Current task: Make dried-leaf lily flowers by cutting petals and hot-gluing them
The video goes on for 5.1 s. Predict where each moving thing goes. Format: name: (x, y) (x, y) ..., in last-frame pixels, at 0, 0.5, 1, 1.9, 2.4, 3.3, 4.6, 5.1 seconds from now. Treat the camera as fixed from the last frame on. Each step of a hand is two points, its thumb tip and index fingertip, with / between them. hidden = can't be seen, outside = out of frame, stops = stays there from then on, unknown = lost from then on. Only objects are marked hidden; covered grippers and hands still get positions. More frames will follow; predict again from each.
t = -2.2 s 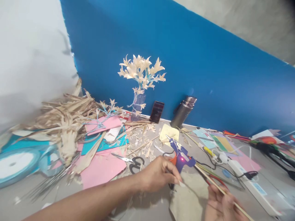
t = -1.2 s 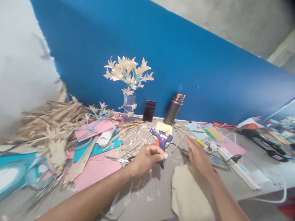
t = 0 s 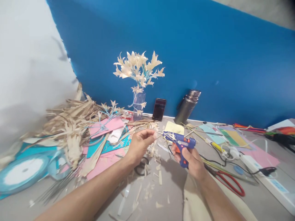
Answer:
blue hot glue gun: (182, 144) (183, 144) (186, 143) (184, 139) (179, 150) (184, 161) stops
dried-leaf petal piece: (155, 134) (155, 134) (156, 136) (152, 128) (148, 126) (150, 153) (150, 162) (148, 145)
left hand: (158, 136)/(157, 136) (157, 137)/(156, 137) (159, 139)/(157, 140) (155, 132)/(151, 133) (152, 130)/(146, 132) (152, 151)/(146, 153) (150, 162)/(150, 165) (151, 150)/(148, 151)
right hand: (183, 149)/(175, 152) (182, 150)/(175, 150) (185, 148)/(177, 150) (183, 142)/(184, 141) (181, 155)/(181, 152) (154, 148)/(150, 149) (165, 140)/(166, 141) (159, 146)/(160, 146)

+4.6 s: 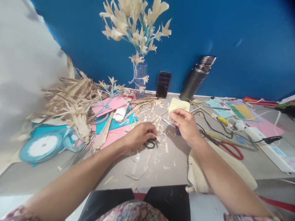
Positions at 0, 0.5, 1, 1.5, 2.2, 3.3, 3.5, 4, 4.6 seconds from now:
dried-leaf petal piece: (156, 136) (154, 121) (158, 122) (157, 122) (157, 123) stops
left hand: (155, 136)/(156, 138) (157, 124)/(153, 126) (158, 126)/(156, 127) (159, 129)/(157, 127) (160, 129)/(159, 129) (156, 127)/(154, 130) (157, 127)/(155, 131) (159, 127)/(156, 129) (155, 125)/(156, 127)
right hand: (170, 115)/(172, 116) (165, 121)/(165, 121) (160, 123)/(161, 122) (159, 123)/(161, 123) (159, 124)/(161, 125) (158, 127)/(162, 127) stops

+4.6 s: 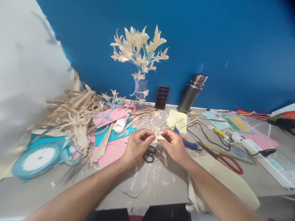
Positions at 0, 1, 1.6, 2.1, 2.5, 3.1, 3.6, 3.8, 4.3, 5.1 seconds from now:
left hand: (155, 137)/(155, 139) (151, 137)/(153, 140) (152, 138)/(152, 142) (152, 136)/(153, 140) (153, 134)/(151, 136) (158, 139)/(155, 140) (159, 141)/(157, 142) (157, 139)/(156, 142) (153, 138)/(155, 143) (155, 137)/(153, 140)
right hand: (158, 138)/(160, 139) (160, 138)/(160, 141) (163, 139)/(161, 141) (159, 139)/(160, 141) (164, 133)/(162, 134) (158, 139)/(161, 141) (159, 142)/(159, 143) (158, 141)/(159, 141) stops

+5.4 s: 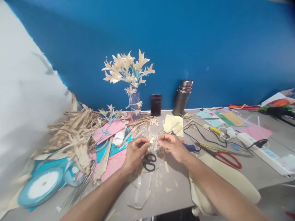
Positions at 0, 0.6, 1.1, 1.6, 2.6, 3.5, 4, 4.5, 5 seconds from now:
dried-leaf petal piece: (152, 141) (138, 132) (138, 132) (139, 131) (141, 132) (142, 133) (145, 137) stops
small dried-leaf flower piece: hidden (155, 122) (155, 122) (156, 117) (147, 132) (150, 131) (147, 137) stops
left hand: (151, 143)/(149, 145) (141, 136)/(138, 139) (141, 136)/(138, 139) (142, 136)/(138, 138) (144, 136)/(140, 137) (146, 137)/(141, 139) (149, 142)/(144, 141) stops
right hand: (157, 142)/(159, 143) (160, 122)/(159, 123) (160, 124)/(158, 125) (156, 118)/(158, 119) (146, 135)/(149, 137) (150, 131)/(152, 133) (147, 136)/(148, 137) stops

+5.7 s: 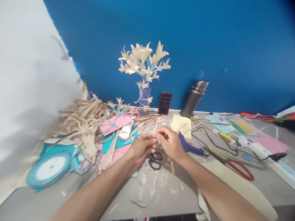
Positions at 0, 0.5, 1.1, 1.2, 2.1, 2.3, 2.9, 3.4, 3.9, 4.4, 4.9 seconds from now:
dried-leaf petal piece: (154, 133) (153, 135) (152, 136) (152, 136) (154, 134) (154, 134) (150, 132) (152, 133) (152, 134) (148, 129) (147, 131)
left hand: (159, 141)/(154, 140) (158, 139)/(153, 140) (152, 139)/(153, 143) (152, 140)/(152, 143) (155, 139)/(155, 142) (156, 139)/(156, 142) (149, 136)/(151, 140) (154, 136)/(153, 141) (154, 137)/(153, 142) (156, 134)/(152, 137) (156, 134)/(151, 136)

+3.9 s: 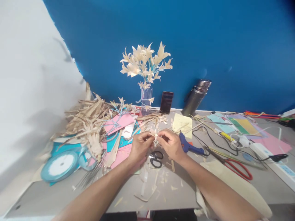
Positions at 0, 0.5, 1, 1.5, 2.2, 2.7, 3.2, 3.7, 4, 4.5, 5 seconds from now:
dried-leaf petal piece: (154, 134) (150, 130) (148, 131) (151, 131) (148, 128) (148, 127) (149, 127) (149, 128) (148, 128) (152, 131) (171, 133)
small dried-leaf flower piece: (156, 134) (157, 132) (158, 133) (159, 133) (155, 134) (154, 134) (156, 133) (156, 132) (156, 132) (165, 130) hidden
left hand: (156, 138)/(154, 142) (157, 135)/(153, 137) (157, 135)/(153, 136) (157, 136)/(153, 137) (153, 133)/(149, 136) (152, 133)/(149, 135) (155, 133)/(152, 137) (155, 133)/(151, 136) (155, 133)/(151, 136) (156, 136)/(152, 139) (174, 139)/(169, 138)
right hand: (158, 137)/(157, 139) (159, 133)/(161, 136) (162, 130)/(159, 135) (162, 131)/(163, 136) (160, 133)/(158, 136) (157, 138)/(157, 138) (158, 137)/(158, 137) (157, 136)/(159, 135) (157, 136)/(158, 135) (167, 132)/(167, 133) (193, 151)/(190, 145)

